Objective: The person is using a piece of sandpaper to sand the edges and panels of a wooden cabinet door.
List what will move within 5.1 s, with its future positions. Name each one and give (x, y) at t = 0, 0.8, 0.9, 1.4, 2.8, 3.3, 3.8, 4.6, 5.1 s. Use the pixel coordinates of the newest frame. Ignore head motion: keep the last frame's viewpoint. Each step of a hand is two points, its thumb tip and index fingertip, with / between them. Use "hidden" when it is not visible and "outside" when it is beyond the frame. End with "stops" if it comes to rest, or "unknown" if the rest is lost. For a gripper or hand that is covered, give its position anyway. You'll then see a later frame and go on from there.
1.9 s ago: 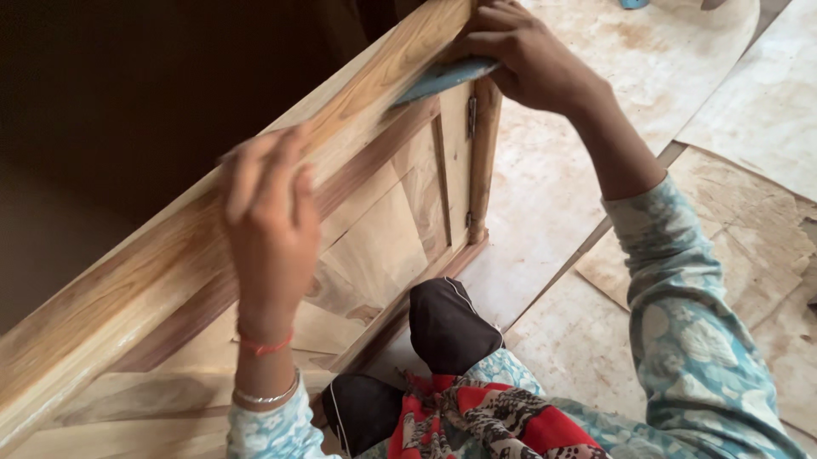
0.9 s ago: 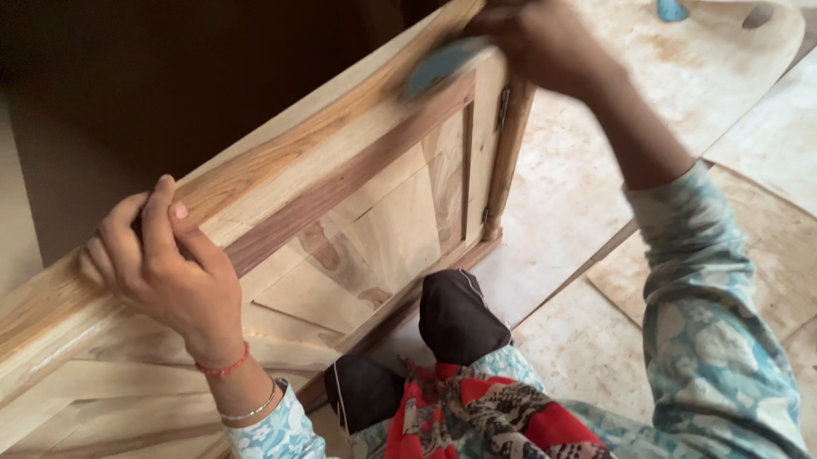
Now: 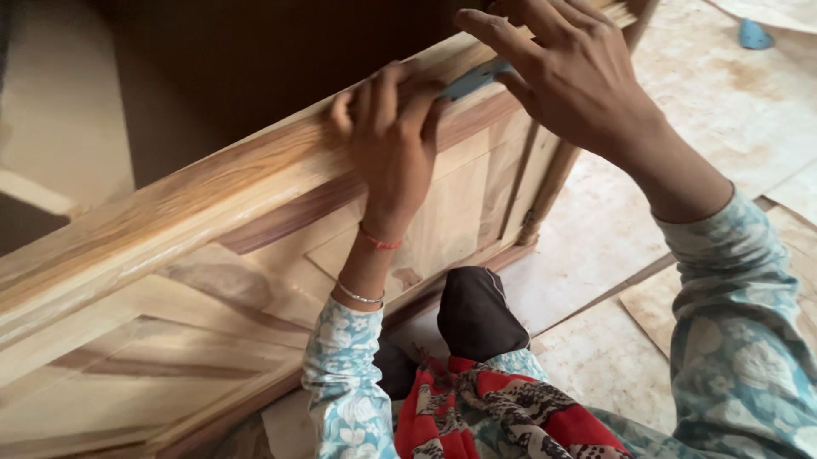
blue half-round sandpaper: (475, 80) (437, 90) (408, 121) (396, 120) (329, 152) (282, 197) (295, 186) (239, 212) (253, 212)
left hand: (441, 98)/(436, 84) (106, 241)/(120, 226) (100, 239)/(112, 224) (85, 245)/(98, 232) outside outside outside outside outside
right hand: (484, 79)/(479, 42) (332, 172)/(347, 144) (292, 194)/(299, 173) (281, 192)/(279, 174) (220, 217)/(207, 198) (235, 255)/(200, 252) (193, 248)/(173, 239) (137, 279)/(143, 261) (145, 269)/(165, 260)

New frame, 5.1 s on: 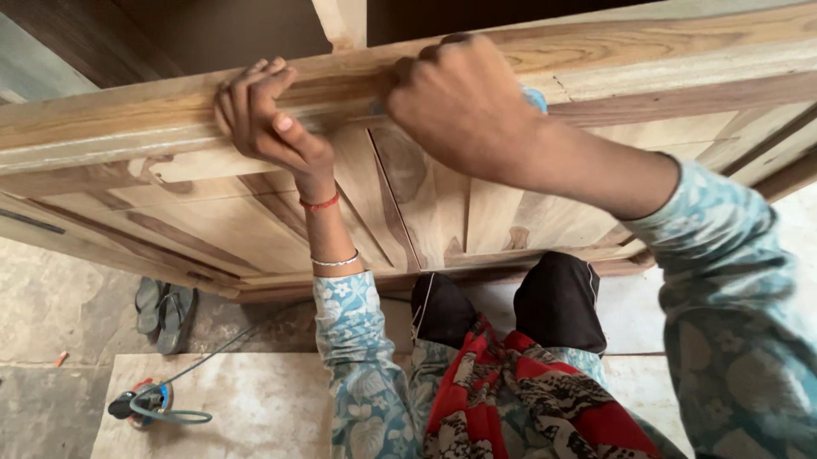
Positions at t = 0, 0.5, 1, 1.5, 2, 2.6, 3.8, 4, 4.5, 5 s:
blue half-round sandpaper: (532, 99) (500, 86) (438, 94) (462, 81) (527, 90) (535, 106) (468, 115) (423, 114) (757, 77) (470, 111)
left hand: (273, 113)/(294, 76) (270, 111)/(296, 70) (271, 120)/(286, 65) (275, 115)/(290, 73) (270, 113)/(293, 86) (273, 114)/(299, 94) (279, 113)/(304, 102) (276, 111)/(303, 103) (279, 110)/(309, 106) (278, 107)/(311, 102)
right hand: (414, 109)/(430, 110) (384, 104)/(388, 86) (304, 107)/(300, 65) (356, 97)/(356, 82) (407, 103)/(397, 77) (462, 146)/(442, 105) (413, 181)/(408, 154) (368, 167)/(345, 117) (685, 108)/(659, 72) (408, 150)/(391, 105)

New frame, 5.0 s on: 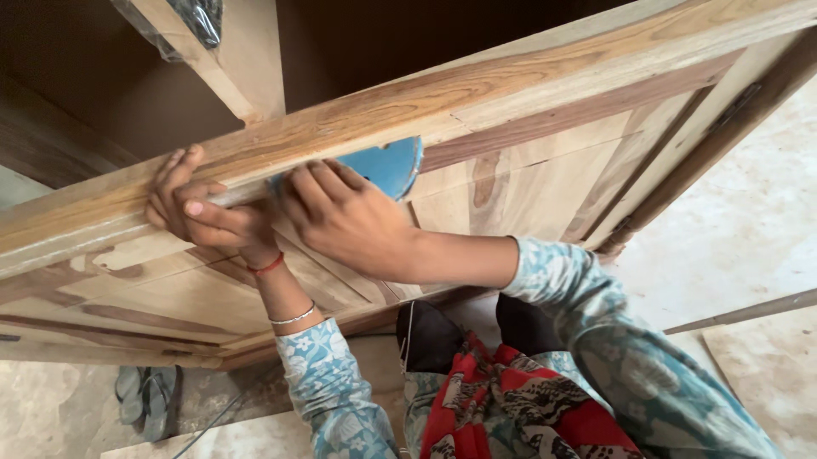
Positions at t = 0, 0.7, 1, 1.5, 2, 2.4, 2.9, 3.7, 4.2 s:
blue half-round sandpaper: (373, 167) (550, 131) (390, 177) (330, 185) (490, 152) (326, 177) (523, 110) (379, 153) (398, 144)
left hand: (182, 204)/(222, 188) (198, 197)/(237, 198) (191, 203)/(224, 192) (186, 197)/(215, 192) (180, 206)/(222, 192) (177, 209)/(223, 183) (196, 191)/(228, 176) (217, 171)/(231, 165) (224, 171)/(235, 170)
right hand: (324, 213)/(295, 178) (487, 154)/(464, 135) (341, 208)/(303, 186) (288, 222)/(259, 200) (404, 174)/(393, 162) (276, 219)/(253, 201) (449, 148)/(426, 122) (401, 155)/(393, 132) (423, 133)/(426, 121)

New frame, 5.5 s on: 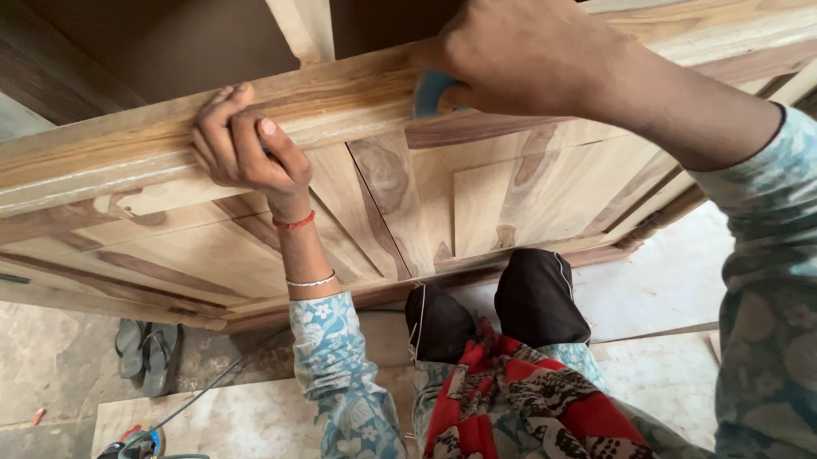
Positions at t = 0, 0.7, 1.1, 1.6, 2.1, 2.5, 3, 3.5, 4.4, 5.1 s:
blue half-round sandpaper: (431, 92) (566, 34) (568, 38) (590, 52) (529, 57) (604, 26) (533, 63) (616, 51) (456, 53) (411, 78)
left hand: (257, 117)/(267, 116) (253, 122)/(263, 112) (252, 121)/(263, 113) (251, 118)/(264, 118) (249, 119)/(259, 115) (250, 111)/(261, 108) (241, 110)/(252, 104) (249, 113)/(261, 114) (229, 125)/(253, 119) (235, 135)/(220, 114)
right hand: (445, 102)/(433, 69) (452, 97)/(428, 90) (420, 111)/(463, 94) (461, 117)/(443, 102) (409, 120)/(407, 100) (466, 86)/(470, 75) (405, 118)/(395, 107) (478, 98)/(480, 98) (328, 115)/(311, 98) (292, 143)/(281, 120)

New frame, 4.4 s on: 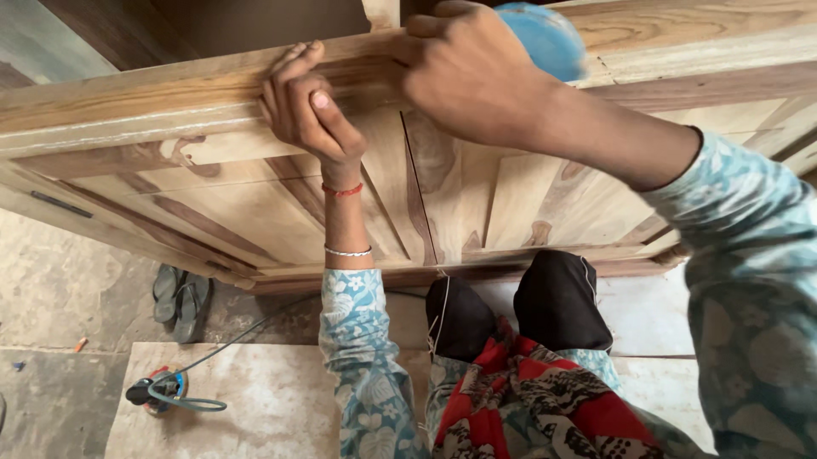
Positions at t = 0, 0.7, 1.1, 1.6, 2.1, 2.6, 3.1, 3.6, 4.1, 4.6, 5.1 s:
blue half-round sandpaper: (539, 41) (489, 62) (505, 50) (454, 55) (427, 60) (486, 54) (460, 52) (469, 49) (405, 63) (595, 39) (531, 64)
left hand: (312, 88)/(331, 87) (317, 98)/(305, 77) (289, 101)/(289, 64) (245, 78)/(264, 46) (238, 91)/(281, 57) (246, 92)/(289, 62) (250, 89)/(289, 62) (248, 90)/(290, 57) (242, 91)/(274, 56) (245, 92)/(294, 58) (257, 83)/(287, 57)
right hand: (403, 90)/(389, 72) (365, 113)/(358, 89) (395, 100)/(368, 76) (348, 87)/(350, 78) (329, 95)/(316, 78) (374, 88)/(389, 88) (365, 91)/(365, 89) (367, 88)/(375, 91) (306, 97)/(297, 81) (471, 81)/(470, 76) (416, 87)/(414, 78)

